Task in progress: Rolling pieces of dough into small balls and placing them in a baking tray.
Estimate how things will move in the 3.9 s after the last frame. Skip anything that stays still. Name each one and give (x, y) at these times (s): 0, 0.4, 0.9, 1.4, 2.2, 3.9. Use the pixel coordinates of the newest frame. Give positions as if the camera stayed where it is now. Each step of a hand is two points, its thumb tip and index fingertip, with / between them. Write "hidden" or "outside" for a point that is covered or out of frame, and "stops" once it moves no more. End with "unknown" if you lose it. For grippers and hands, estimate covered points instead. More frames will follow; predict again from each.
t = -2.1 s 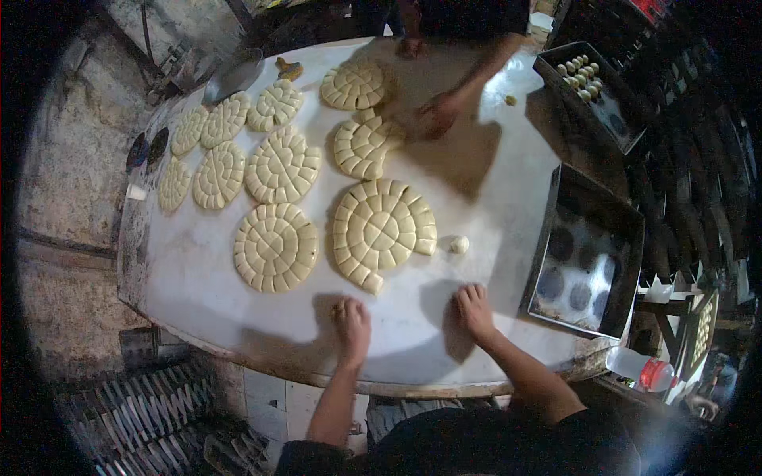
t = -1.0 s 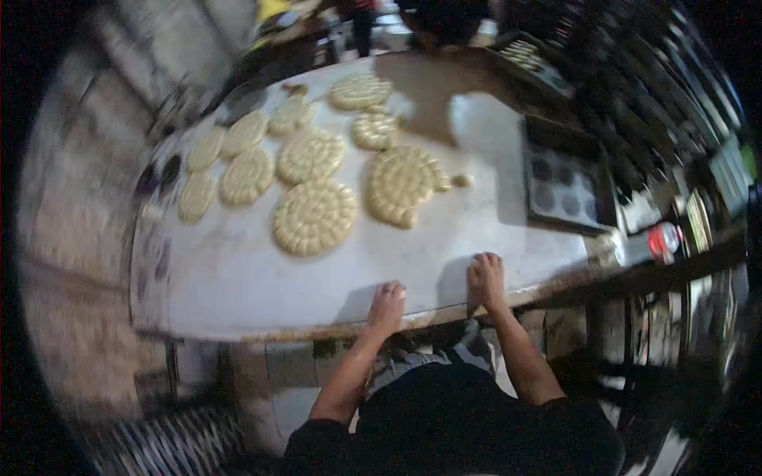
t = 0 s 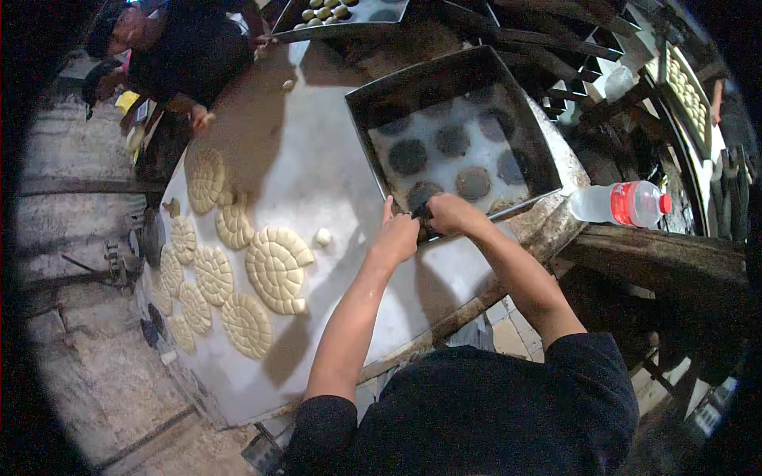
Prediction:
scored dough disc: (181, 333) (181, 333) (181, 333) (181, 333) (181, 333) (208, 381)
small dough ball: (397, 260) (405, 249) (414, 235) stops
small dough ball: (446, 270) (443, 250) (439, 225) stops
left hand: (409, 237)/(410, 234) (419, 230)/(421, 208) (338, 363)/(323, 350) (333, 361)/(316, 351) (283, 384)/(267, 383) (201, 375)/(203, 369)
right hand: (433, 221)/(436, 217) (441, 227)/(442, 222) (423, 321)/(433, 297) (353, 349)/(334, 331) (295, 365)/(288, 361) (213, 372)/(214, 362)

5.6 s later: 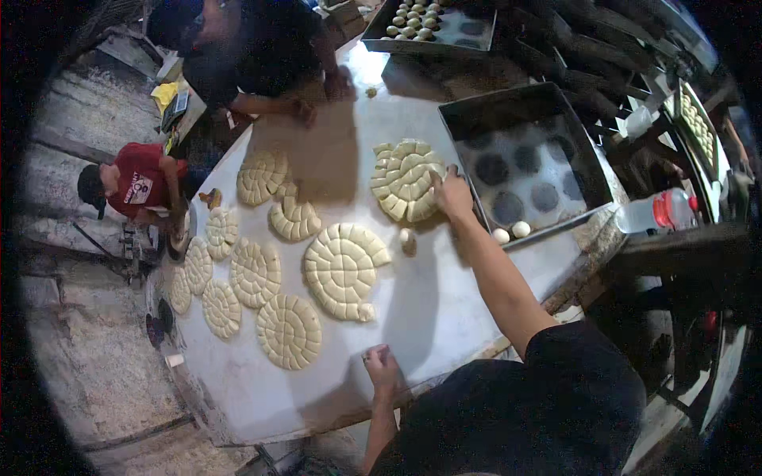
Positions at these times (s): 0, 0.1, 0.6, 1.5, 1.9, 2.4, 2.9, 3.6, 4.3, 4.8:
left hand: (391, 354)/(384, 347) (390, 357)/(388, 351) (393, 365)/(400, 355) (400, 356)/(393, 341) (428, 331)/(431, 331) (400, 330)/(393, 332) (410, 325)/(405, 326) (426, 332)/(423, 327) (404, 332)/(402, 330) (324, 344)/(303, 355)
right hand: (430, 173)/(447, 170) (436, 200)/(452, 195) (401, 372)/(411, 358) (423, 371)/(423, 351) (461, 330)/(472, 325) (484, 283)/(472, 276) (457, 281)/(449, 274) (479, 317)/(466, 313) (467, 279)/(467, 273) (475, 314)/(473, 308)

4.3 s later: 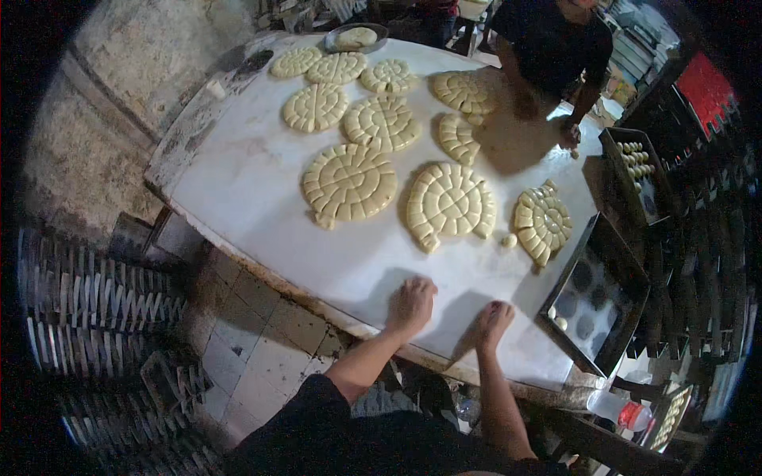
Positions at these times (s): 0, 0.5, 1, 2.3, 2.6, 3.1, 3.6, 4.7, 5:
small dough ball: (508, 240) (508, 240) (508, 240) (481, 297) (406, 320) hidden hidden hidden hidden
small dough scrap: hidden hidden hidden hidden hidden (404, 303) (471, 278) stops
cut dough piece: (325, 220) (310, 217) (333, 261) hidden hidden hidden hidden hidden hidden
left hand: (417, 290)/(419, 287) (349, 223)/(325, 209) (349, 246)/(359, 257) (479, 278)/(476, 296) (412, 290)/(395, 314) (398, 299)/(391, 318) (407, 300)/(409, 287) (405, 288)/(402, 285) (390, 316)/(393, 310)
right hand: (491, 313)/(495, 309) (478, 338)/(477, 333) (382, 314)/(380, 308) (489, 325)/(492, 317) (396, 321)/(407, 308) (372, 370)/(369, 362) (488, 363)/(491, 362) (512, 334)/(517, 334) (511, 349)/(517, 347)

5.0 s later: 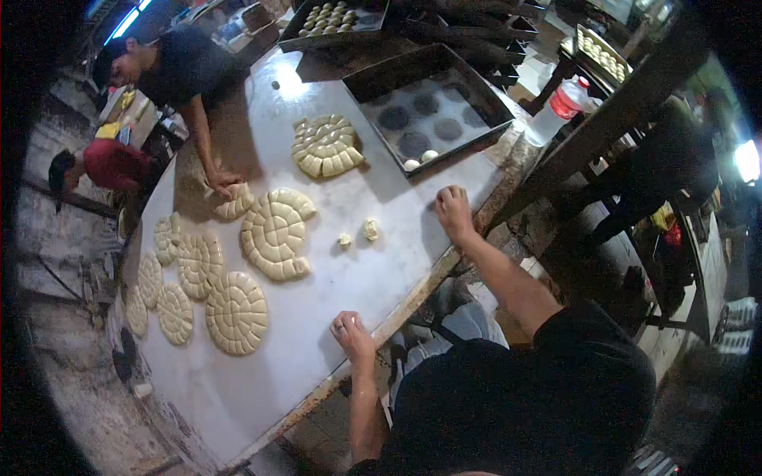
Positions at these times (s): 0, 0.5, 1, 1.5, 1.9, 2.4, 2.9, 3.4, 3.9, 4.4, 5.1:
small dough ball: hidden (381, 254) (420, 194) (451, 146) stops
small dough ball: hidden (458, 223) (463, 179) (467, 137) stops
small dough ball: hidden hidden hidden hidden hidden hidden hidden hidden hidden (378, 173) (361, 267)
left hand: (364, 322)/(359, 317) (385, 259)/(379, 252) (439, 161)/(441, 159) (448, 162)/(442, 151) (389, 298)/(388, 292) (437, 170)/(434, 165) (440, 161)/(430, 157) (434, 186)/(425, 170) (334, 337)/(314, 330) (323, 353)/(307, 348) (355, 267)/(357, 267)
right hand: (439, 214)/(439, 208) (450, 216)/(446, 219) (454, 144)/(451, 141) (470, 143)/(472, 140) (506, 199)/(506, 200) (496, 159)/(494, 153) (458, 156)/(454, 154) (441, 166)/(438, 159) (365, 173)/(355, 154) (375, 173)/(374, 167) (360, 281)/(356, 260)

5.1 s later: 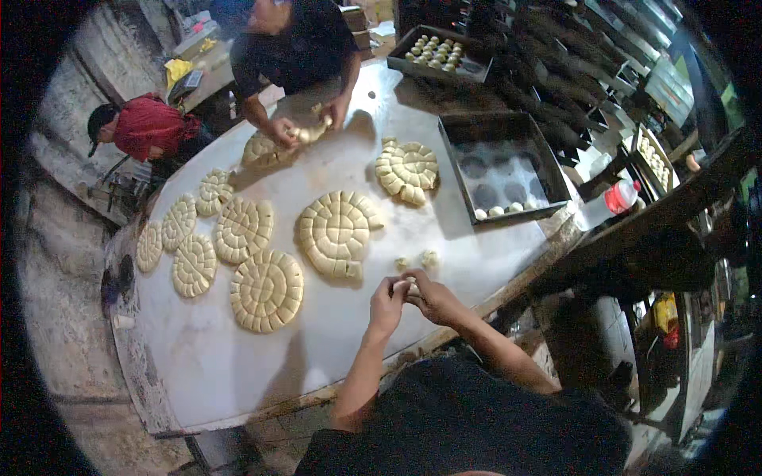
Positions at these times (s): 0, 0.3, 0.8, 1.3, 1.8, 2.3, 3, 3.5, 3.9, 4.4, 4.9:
small dough ball: hidden (395, 317) hidden hidden hidden hidden hidden (376, 337) (502, 212) (541, 207) (543, 203)
small dough ball: (410, 289) (465, 301) hidden hidden hidden hidden hidden (509, 272) (533, 239) (556, 201) (556, 201)
left hand: (404, 288)/(403, 288) (392, 312)/(387, 314) (405, 298)/(396, 301) (421, 298)/(417, 298) (425, 301)/(418, 300) (417, 311)/(412, 306) (393, 331)/(391, 328) (379, 342)/(376, 331) (499, 224)/(495, 217) (539, 213)/(532, 192) (372, 313)/(356, 302)
right hand: (407, 301)/(408, 281) (461, 303)/(459, 298) (452, 282)/(448, 272) (455, 296)/(444, 290) (467, 296)/(455, 288) (478, 298)/(467, 291) (464, 277)/(465, 267) (507, 268)/(501, 264) (540, 203)/(539, 203) (560, 224)/(558, 220) (512, 208)/(507, 205)

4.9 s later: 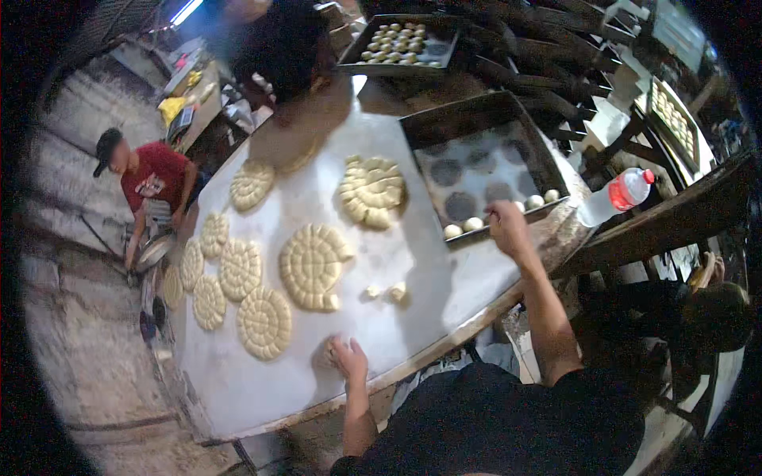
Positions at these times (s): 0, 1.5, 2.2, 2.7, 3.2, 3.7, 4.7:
left hand: (357, 337)/(341, 327) (350, 345)/(355, 346) (372, 328)/(370, 331) (387, 324)/(387, 327) (386, 326)/(381, 327) (384, 332)/(381, 329) (362, 369)/(339, 361)
right hand: (492, 217)/(487, 213) (469, 308)/(465, 301) (445, 288)/(433, 276) (435, 299)/(423, 291) (448, 306)/(439, 295) (448, 295)/(448, 289) (420, 269)/(424, 267)

